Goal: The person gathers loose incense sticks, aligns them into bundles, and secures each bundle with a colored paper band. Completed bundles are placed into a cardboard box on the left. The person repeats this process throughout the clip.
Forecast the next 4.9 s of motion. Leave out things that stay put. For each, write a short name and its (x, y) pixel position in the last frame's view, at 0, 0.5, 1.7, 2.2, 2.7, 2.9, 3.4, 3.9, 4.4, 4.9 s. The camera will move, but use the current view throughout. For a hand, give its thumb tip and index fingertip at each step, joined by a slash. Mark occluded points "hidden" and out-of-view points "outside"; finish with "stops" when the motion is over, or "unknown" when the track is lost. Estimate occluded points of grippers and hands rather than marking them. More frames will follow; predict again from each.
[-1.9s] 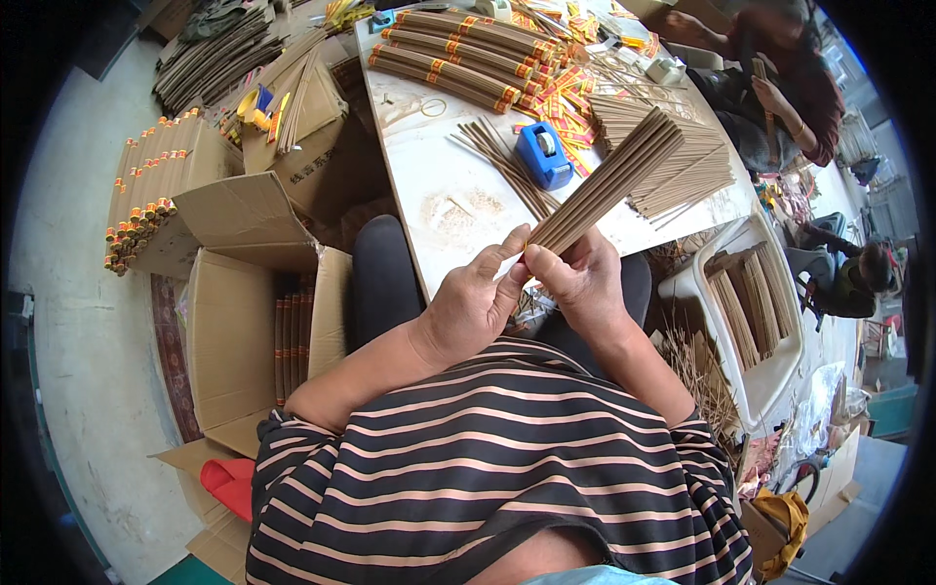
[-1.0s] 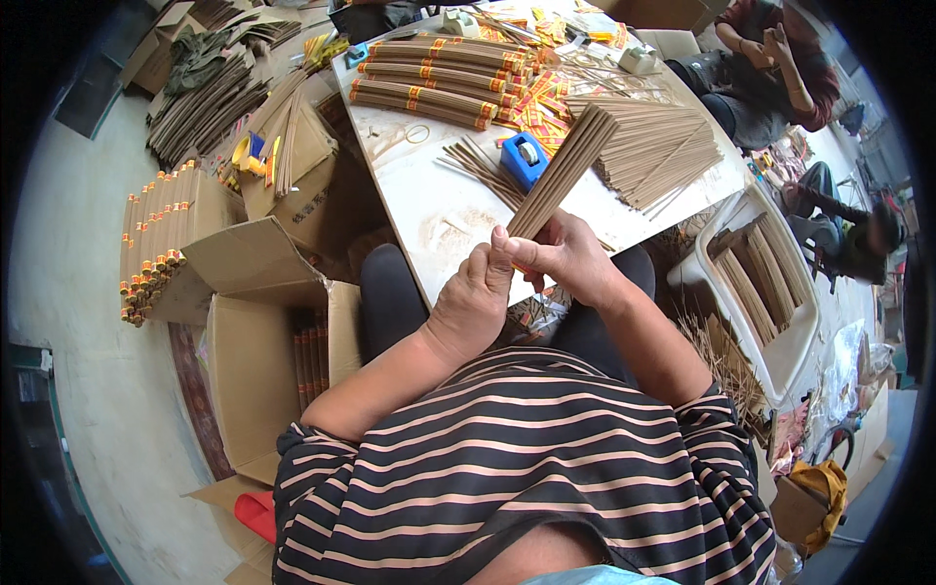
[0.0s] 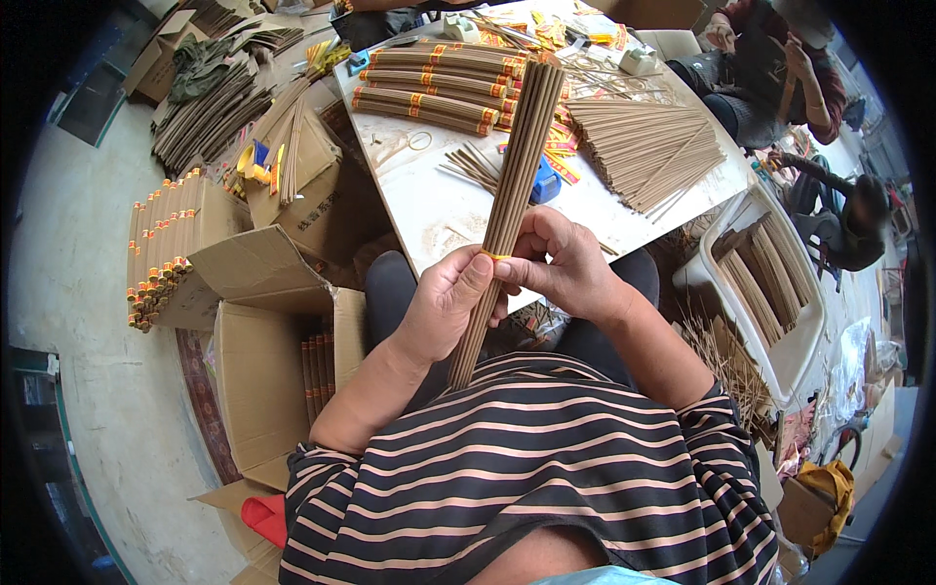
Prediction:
bundle of brown incense sticks: (502, 234) (514, 244) (469, 203) (478, 203) (477, 203) (475, 202) (474, 204) (466, 212) (469, 219) (486, 224)
red and yellow paper band: (496, 262) (506, 271) (469, 227) (477, 223) (477, 219) (476, 217) (474, 218) (467, 230) (470, 239) (483, 244)
left hand: (481, 258)/(512, 262) (493, 262)/(512, 278) (470, 225)/(481, 236) (483, 219)/(492, 227) (480, 216)/(491, 226) (479, 215)/(492, 224) (475, 217)/(489, 227) (471, 231)/(486, 244) (483, 237)/(487, 256) (515, 247)/(508, 245)
right hand: (499, 267)/(509, 244) (503, 159)/(504, 185) (546, 152)/(546, 154) (539, 181)/(548, 184) (559, 185)/(560, 188) (557, 193)/(560, 196) (554, 192)/(557, 197) (551, 183)/(552, 188) (569, 176)/(568, 183) (494, 253)/(500, 258)

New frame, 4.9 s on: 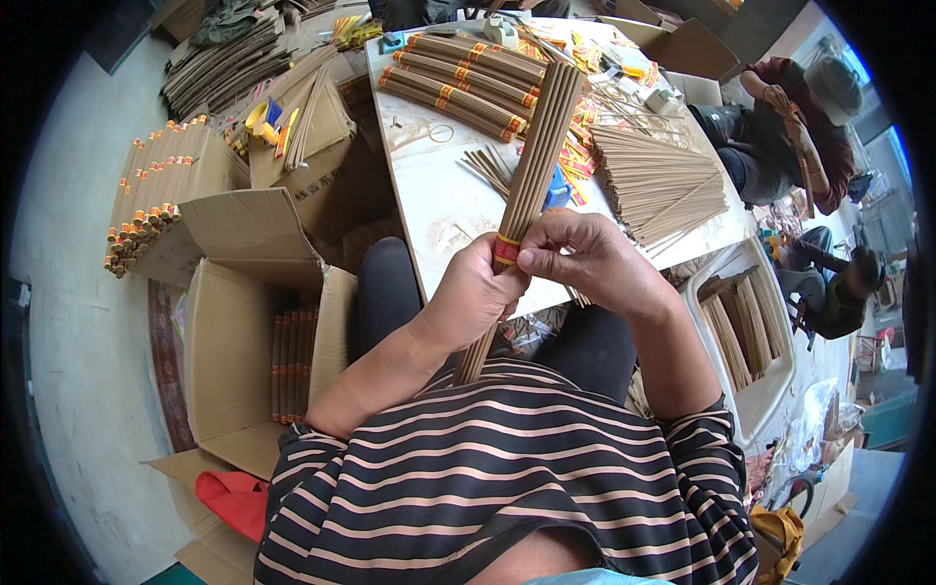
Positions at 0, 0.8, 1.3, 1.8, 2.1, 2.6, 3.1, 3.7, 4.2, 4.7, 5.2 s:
bundle of brown incense sticks: (513, 231) (518, 230) (527, 231) (527, 230) (529, 230) (522, 223) (441, 192) (444, 204) (464, 211) (452, 215) (477, 253)
red and yellow paper band: (506, 250) (506, 259) (513, 271) (515, 267) (520, 275) (514, 281) (455, 211) (434, 175) (464, 206) (453, 227) (470, 282)
left hand: (535, 259)/(525, 255) (530, 272)/(528, 259) (541, 291)/(546, 255) (537, 277)/(546, 259) (513, 262)/(552, 254) (493, 253)/(549, 215) (446, 143)/(457, 168) (416, 109)/(443, 134) (447, 129)/(478, 168) (445, 147)/(472, 172) (491, 210)/(511, 234)
right hand: (523, 262)/(524, 268) (520, 266)/(541, 254) (525, 276)/(543, 271) (526, 275)/(545, 266) (522, 277)/(529, 268) (531, 264)/(519, 262) (464, 296)/(475, 294) (507, 333)/(493, 225) (481, 379)/(435, 270) (474, 334)/(456, 221) (490, 279)/(499, 142)

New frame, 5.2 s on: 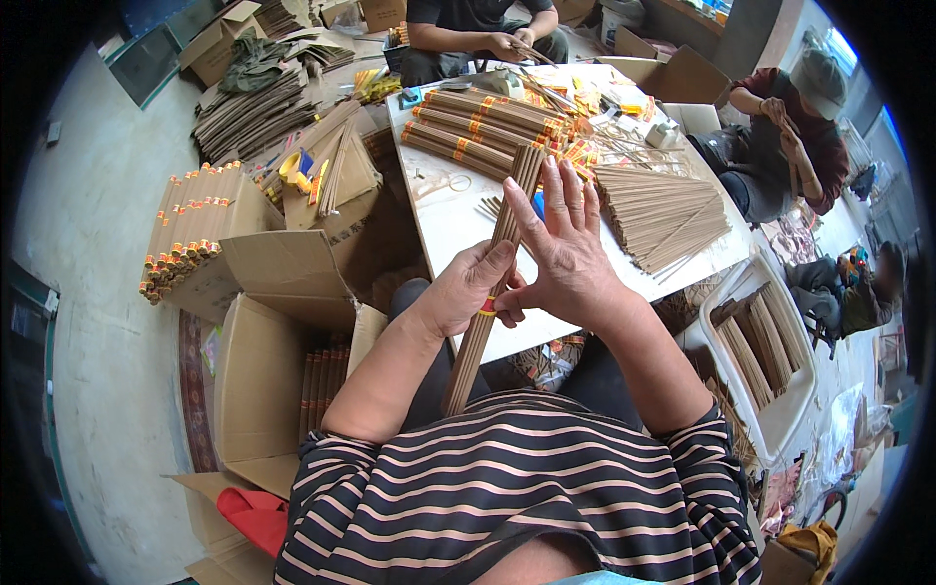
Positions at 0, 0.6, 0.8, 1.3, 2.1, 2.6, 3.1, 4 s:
bundle of brown incense sticks: (493, 281) (480, 231) (473, 234) (479, 243) (497, 239) (504, 253) (498, 261) (487, 364)
red and yellow paper band: (487, 306) (492, 264) (509, 292) (520, 298) hidden hidden hidden (443, 397)
left hand: (502, 242)/(522, 265) (487, 209)/(502, 230) (498, 193)/(483, 195) (453, 141)/(455, 174) (530, 175)/(510, 190) (559, 233)/(524, 242) (547, 248)/(520, 254) (532, 329)/(538, 330)
right hand: (505, 305)/(505, 184) (497, 313)/(515, 214) (478, 309)/(487, 286) (488, 320)/(497, 292) (467, 276)/(475, 261) (473, 280)/(476, 266) (462, 301)/(460, 251) (523, 298)/(529, 310)

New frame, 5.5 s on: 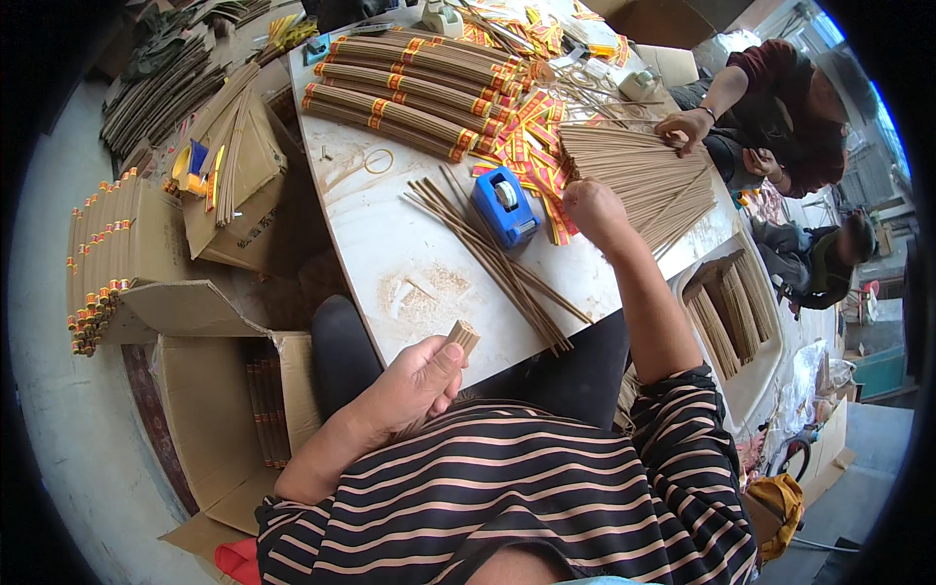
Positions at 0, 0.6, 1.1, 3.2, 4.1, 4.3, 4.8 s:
bundle of brown incense sticks: (437, 373) (431, 382) (434, 387) (437, 440) (448, 444) (455, 448) (446, 437)
red and yellow paper band: hidden (572, 184) (556, 215) (476, 402) (480, 402) (483, 408) (479, 394)
left hand: (457, 343)/(463, 370) (451, 349)/(460, 374) (455, 351)/(466, 373) (467, 413)/(478, 380) (462, 411)/(490, 389) (463, 410)/(494, 399) (475, 417)/(472, 368)
right hand: (568, 201)/(569, 200) (571, 222)/(568, 218) (568, 231)/(566, 232) (481, 414)/(486, 412) (481, 418)/(492, 412) (486, 421)/(499, 412) (487, 416)/(500, 403)

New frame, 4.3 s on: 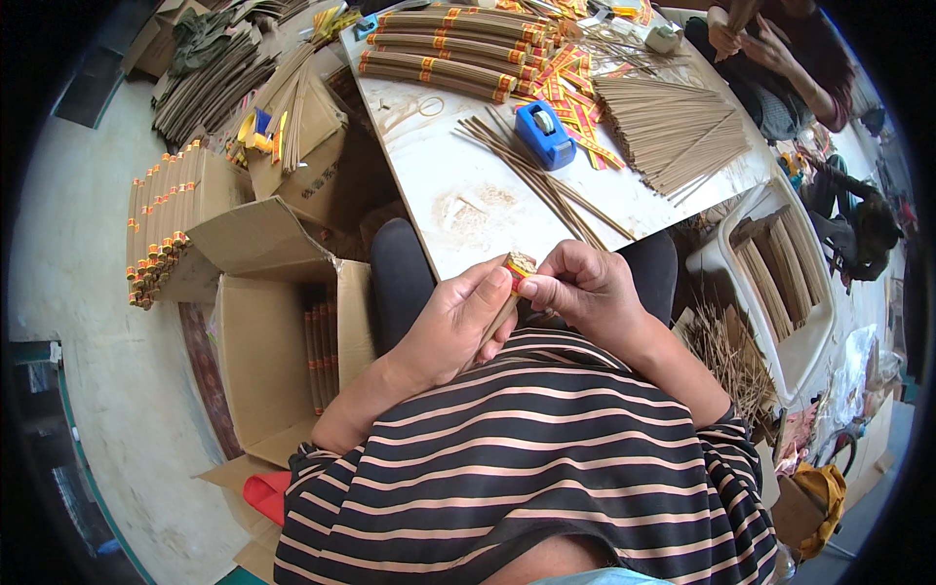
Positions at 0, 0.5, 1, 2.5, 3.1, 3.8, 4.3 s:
bundle of brown incense sticks: (493, 317) (485, 308) (497, 301) (503, 311) (498, 299) (523, 315) (536, 331)
red and yellow paper band: (521, 275) (517, 264) (519, 253) (537, 270) (529, 254) (551, 275) (565, 293)
left hand: (499, 265)/(533, 275) (511, 274)/(512, 247) (518, 272)/(512, 228) (525, 282)/(509, 238) (522, 271)/(482, 225) (541, 290)/(513, 245) (565, 300)/(549, 268)
right hand: (523, 285)/(538, 286) (525, 282)/(539, 280) (532, 275)/(516, 257) (540, 293)/(557, 297) (537, 275)/(562, 259) (555, 303)/(533, 274) (570, 315)/(562, 301)

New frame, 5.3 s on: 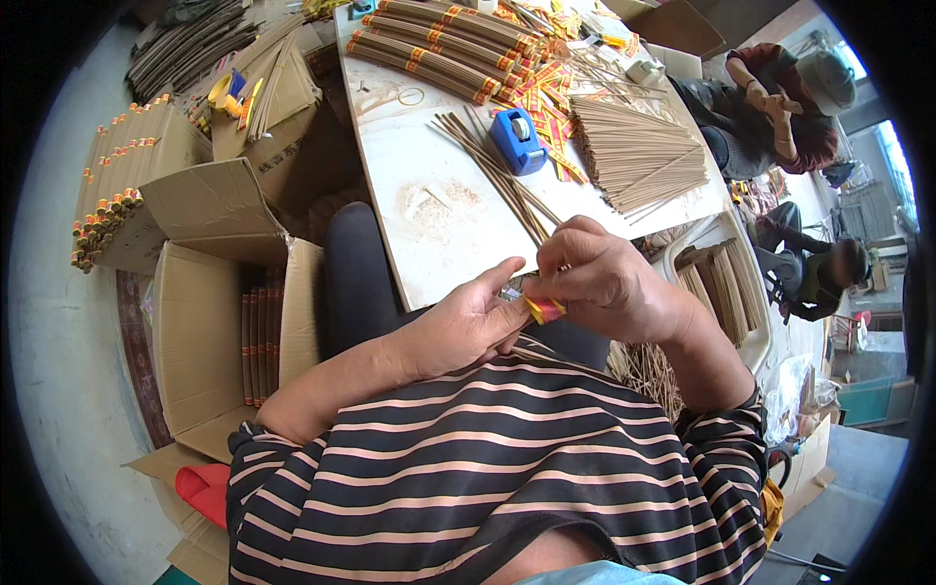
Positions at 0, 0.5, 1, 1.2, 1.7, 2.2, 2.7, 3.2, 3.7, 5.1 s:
bundle of brown incense sticks: (500, 331) (496, 331) (491, 324) (486, 321) (467, 306) (472, 311) (483, 310) (485, 308) (448, 279) (429, 277)
red and yellow paper band: (544, 307) (540, 308) (531, 288) (527, 282) (500, 262) (505, 272) (518, 269) (522, 277) (485, 243) (468, 227)
left hand: (527, 302)/(525, 269) (519, 280)/(542, 283) (516, 276)/(540, 312) (513, 277)/(534, 309) (499, 262)/(503, 275) (494, 257)/(509, 274) (511, 272)/(521, 274) (510, 275)/(528, 295) (481, 235)/(492, 253) (459, 215)/(468, 239)
right hand: (554, 316)/(535, 291) (560, 322)/(544, 303) (556, 324)/(537, 312) (548, 328)/(534, 311) (508, 279)/(511, 284) (510, 291)/(524, 279) (518, 291)/(522, 255) (518, 307)/(530, 268) (531, 148)/(537, 155) (546, 163)/(544, 168)

